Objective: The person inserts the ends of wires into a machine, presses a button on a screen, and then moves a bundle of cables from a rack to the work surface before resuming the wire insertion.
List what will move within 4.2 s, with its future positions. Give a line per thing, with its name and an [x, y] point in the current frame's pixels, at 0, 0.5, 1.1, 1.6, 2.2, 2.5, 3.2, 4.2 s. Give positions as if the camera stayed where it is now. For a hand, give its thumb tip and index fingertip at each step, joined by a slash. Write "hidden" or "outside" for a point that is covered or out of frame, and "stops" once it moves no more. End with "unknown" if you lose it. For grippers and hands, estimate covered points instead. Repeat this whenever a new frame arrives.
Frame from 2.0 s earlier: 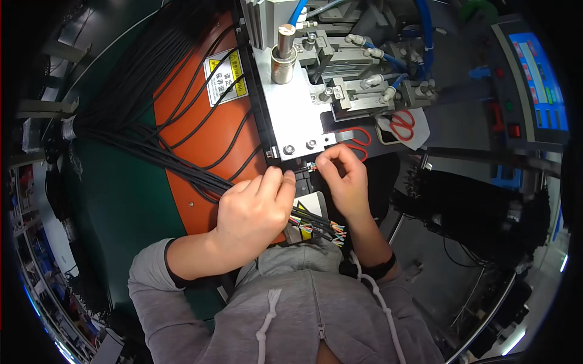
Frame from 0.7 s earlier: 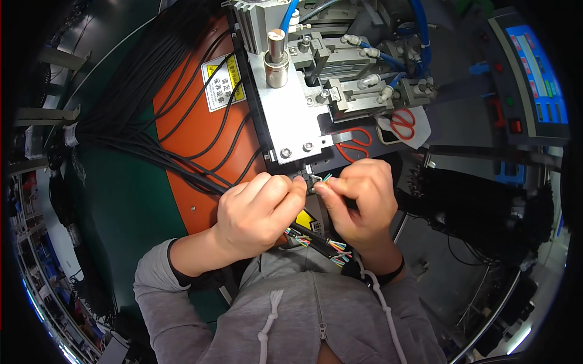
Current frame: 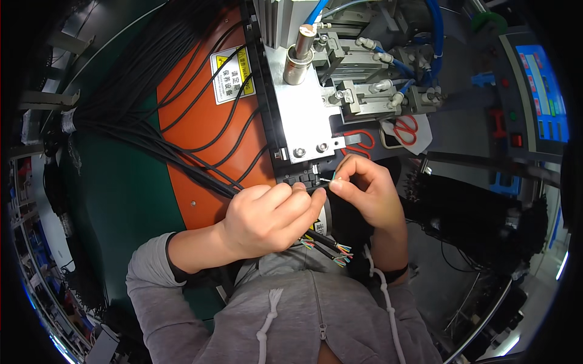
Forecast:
left hand: [299, 203]/[321, 190] [295, 194]/[315, 174] [295, 190]/[304, 171] [302, 195]/[297, 177] [307, 203]/[309, 188] [305, 198]/[310, 188] [299, 202]/[315, 181] [297, 190]/[306, 174]
right hand: [327, 186]/[336, 186] [325, 170]/[329, 167] [323, 164]/[325, 165] [331, 213]/[337, 200] [323, 190]/[334, 171] [322, 195]/[338, 182] [333, 191]/[339, 187] [323, 169]/[328, 169]

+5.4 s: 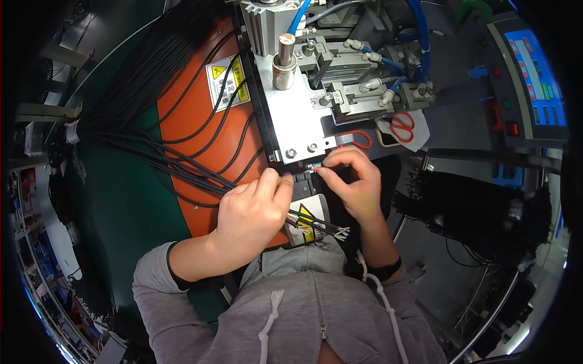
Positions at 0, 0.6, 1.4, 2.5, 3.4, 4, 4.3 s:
black cable bundle: [137, 142] [133, 139] [140, 141] [138, 143] [129, 145] [121, 147] [128, 147]
left hand: [283, 193]/[282, 181] [306, 202]/[311, 189] [294, 198]/[308, 181] [292, 197]/[304, 174] [276, 192]/[277, 177] [294, 198]/[308, 179] [299, 188]/[295, 174]
right hand: [322, 170]/[328, 163] [314, 204]/[326, 188] [328, 188]/[331, 185] [320, 167]/[327, 170] [308, 188]/[308, 179] [311, 196]/[323, 186] [302, 179]/[317, 158]

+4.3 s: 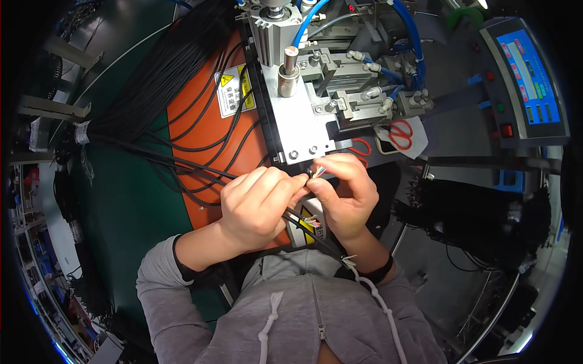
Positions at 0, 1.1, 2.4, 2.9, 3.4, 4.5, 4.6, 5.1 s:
left hand: [301, 190]/[298, 176] [298, 196]/[306, 184] [299, 196]/[304, 180] [288, 194]/[293, 180] [299, 203]/[313, 184] [299, 194]/[307, 185] [300, 198]/[309, 185] [297, 199]/[304, 179]
right hand: [304, 182]/[319, 162] [322, 190]/[330, 187] [323, 173]/[327, 174] [320, 168]/[323, 169] [318, 205]/[329, 197] [324, 193]/[329, 190] [327, 186]/[329, 183] [323, 173]/[327, 176]

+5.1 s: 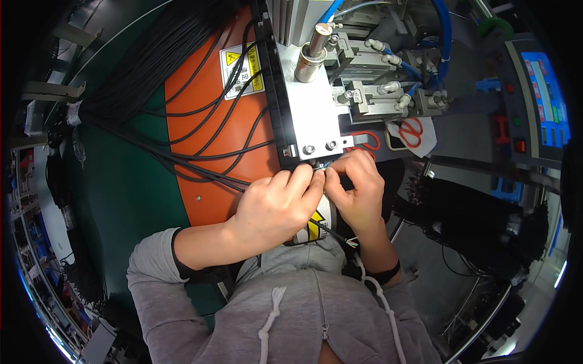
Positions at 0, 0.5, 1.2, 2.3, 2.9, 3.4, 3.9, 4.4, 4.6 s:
black cable bundle: [129, 132] [132, 109] [154, 64] [129, 95] [128, 92] [137, 67] [130, 70] [132, 75] [150, 57]
left hand: [302, 193]/[311, 172] [297, 188]/[310, 172] [317, 203]/[323, 190] [306, 196]/[323, 179] [303, 192]/[313, 174] [280, 185]/[289, 171] [273, 183]/[279, 171] [228, 70]/[220, 40] [238, 23]/[213, 0]
right hand: [331, 167]/[336, 170] [323, 166]/[328, 162] [323, 210]/[335, 196] [338, 171]/[341, 170] [327, 165]/[329, 169] [353, 170]/[353, 148] unknown

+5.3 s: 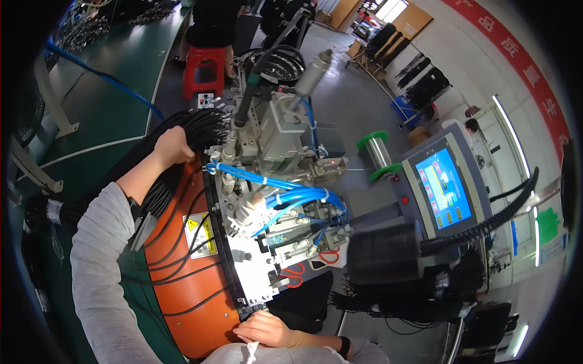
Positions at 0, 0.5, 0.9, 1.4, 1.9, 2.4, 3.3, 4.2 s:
black cable bundle: [146, 168] [128, 183] [98, 228] [101, 222] [111, 215] [114, 210] [96, 177] [96, 177]
black cable bundle: [419, 300] [419, 300] [419, 300] [419, 300] [419, 300] [419, 300] [419, 300] [427, 276]
left hand: [185, 151]/[178, 140] [138, 113]/[141, 106] [80, 195]/[79, 178] [81, 215]/[76, 179] [93, 225]/[84, 184] [99, 230]/[88, 196] [102, 101]/[69, 87] [390, 286]/[406, 271]
right hand: [242, 338]/[236, 327] [251, 330]/[249, 326] [264, 323]/[260, 317] [263, 322]/[259, 319] [261, 323]/[258, 321] [258, 324]/[257, 322] [242, 322]/[241, 317] [412, 273]/[421, 279]

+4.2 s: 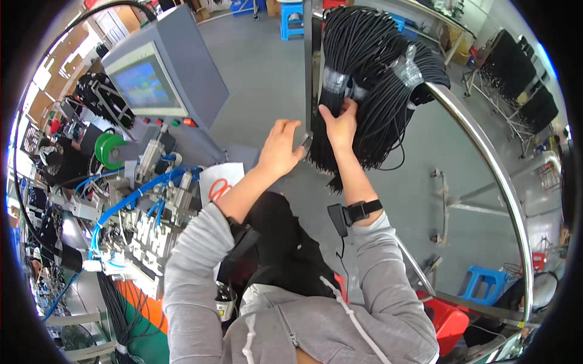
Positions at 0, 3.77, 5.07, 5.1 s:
black cable bundle: [339, 91] hidden outside outside

